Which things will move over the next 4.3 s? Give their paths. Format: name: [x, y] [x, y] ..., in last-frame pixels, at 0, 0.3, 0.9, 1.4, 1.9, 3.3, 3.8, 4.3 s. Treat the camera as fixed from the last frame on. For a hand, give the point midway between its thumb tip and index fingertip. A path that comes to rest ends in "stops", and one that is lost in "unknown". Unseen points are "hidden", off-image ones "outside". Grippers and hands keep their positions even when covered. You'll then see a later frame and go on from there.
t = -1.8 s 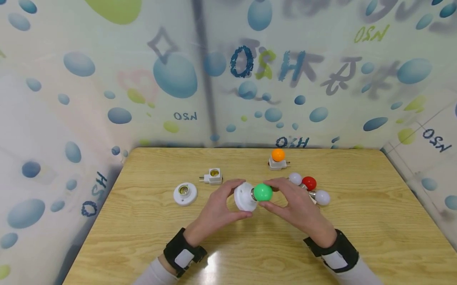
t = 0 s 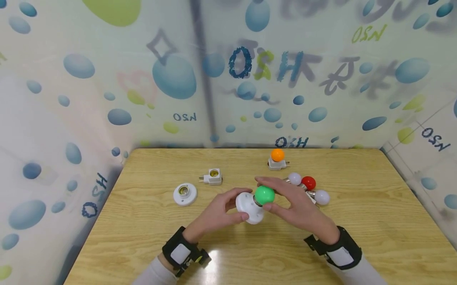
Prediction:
green light bulb: [264, 196] [264, 195] [265, 193] [268, 191] [291, 166] [308, 155] stops
round white lamp socket: [249, 207] [247, 205] [249, 203] [253, 201] [282, 175] [303, 164] stops
left hand: [247, 201] [246, 200] [246, 201] [248, 199] [233, 192] [223, 195] [218, 192] [210, 176]
right hand: [257, 194] [258, 196] [259, 194] [260, 191] [284, 167] [301, 154] [302, 155] [311, 162]

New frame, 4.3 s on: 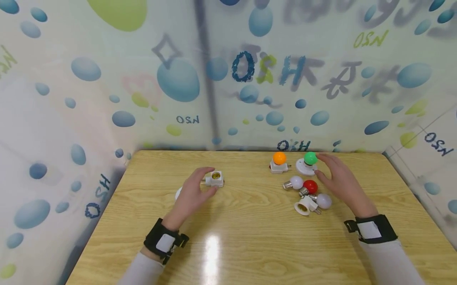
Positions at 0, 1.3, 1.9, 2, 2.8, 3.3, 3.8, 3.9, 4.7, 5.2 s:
square white plug-in socket: [215, 179] [217, 179] [229, 182] [231, 184] [247, 207] [249, 215] stops
left hand: [212, 178] [211, 180] [224, 186] [226, 187] [243, 210] [244, 217] stops
right hand: [313, 165] [312, 181] [311, 183] [310, 183] [298, 192] [296, 191] [290, 180] [289, 179] [287, 182] [283, 184]

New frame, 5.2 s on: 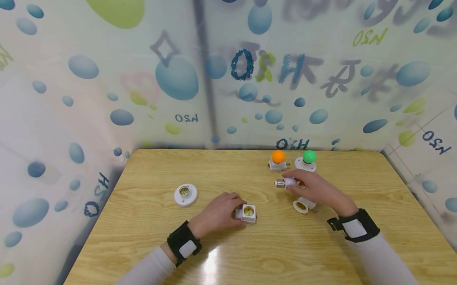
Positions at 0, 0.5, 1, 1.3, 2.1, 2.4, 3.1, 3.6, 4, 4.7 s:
white light bulb: [288, 183] [280, 196] [264, 203] [257, 204] [249, 207] [250, 206] [261, 203] [264, 202] stops
right hand: [282, 183] [273, 196] [257, 205] [250, 205] [240, 210] [244, 208] [256, 204] [257, 202] [260, 204] [262, 205]

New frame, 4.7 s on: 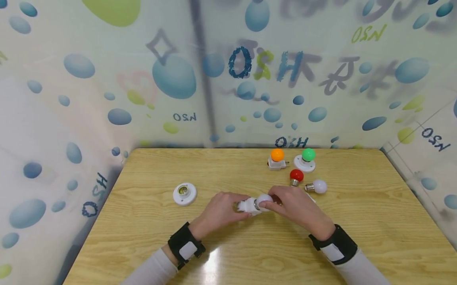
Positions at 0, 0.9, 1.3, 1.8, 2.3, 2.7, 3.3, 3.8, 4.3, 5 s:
right hand: [261, 204] [259, 202] [257, 200] [256, 200] [256, 200] [256, 199] [255, 198] [254, 196] [256, 200] [255, 195]

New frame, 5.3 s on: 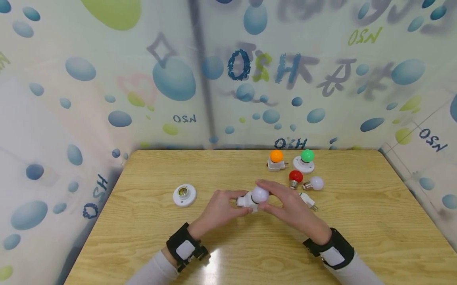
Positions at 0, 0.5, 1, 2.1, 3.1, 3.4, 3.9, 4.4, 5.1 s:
square white plug-in socket: [248, 201] [248, 203] [247, 199] [246, 197] [248, 178] [250, 170] [251, 167] stops
white light bulb: [260, 195] [260, 197] [260, 191] [257, 188] [257, 170] [256, 160] stops
left hand: [247, 203] [248, 205] [246, 200] [245, 198] [221, 195] [221, 194] unknown
right hand: [255, 196] [254, 197] [254, 193] [251, 188] [250, 170] [250, 160] [248, 155] stops

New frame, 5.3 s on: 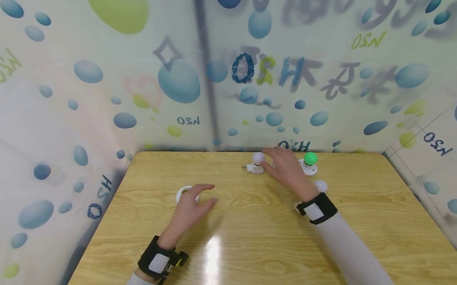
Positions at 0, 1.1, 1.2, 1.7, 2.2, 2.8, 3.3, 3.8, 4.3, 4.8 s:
round white lamp socket: [184, 194] [184, 194] [184, 194] [188, 195] [190, 197] [228, 201] [249, 213] [251, 217] stops
left hand: [211, 193] [183, 194] [183, 194] [184, 197] [187, 199] [223, 202] [244, 216] [247, 219] [242, 217] [234, 216]
right hand: [258, 158] [277, 182] [278, 183] [280, 184] [289, 184] [297, 184] [301, 184] [311, 180] [312, 184] [313, 187]

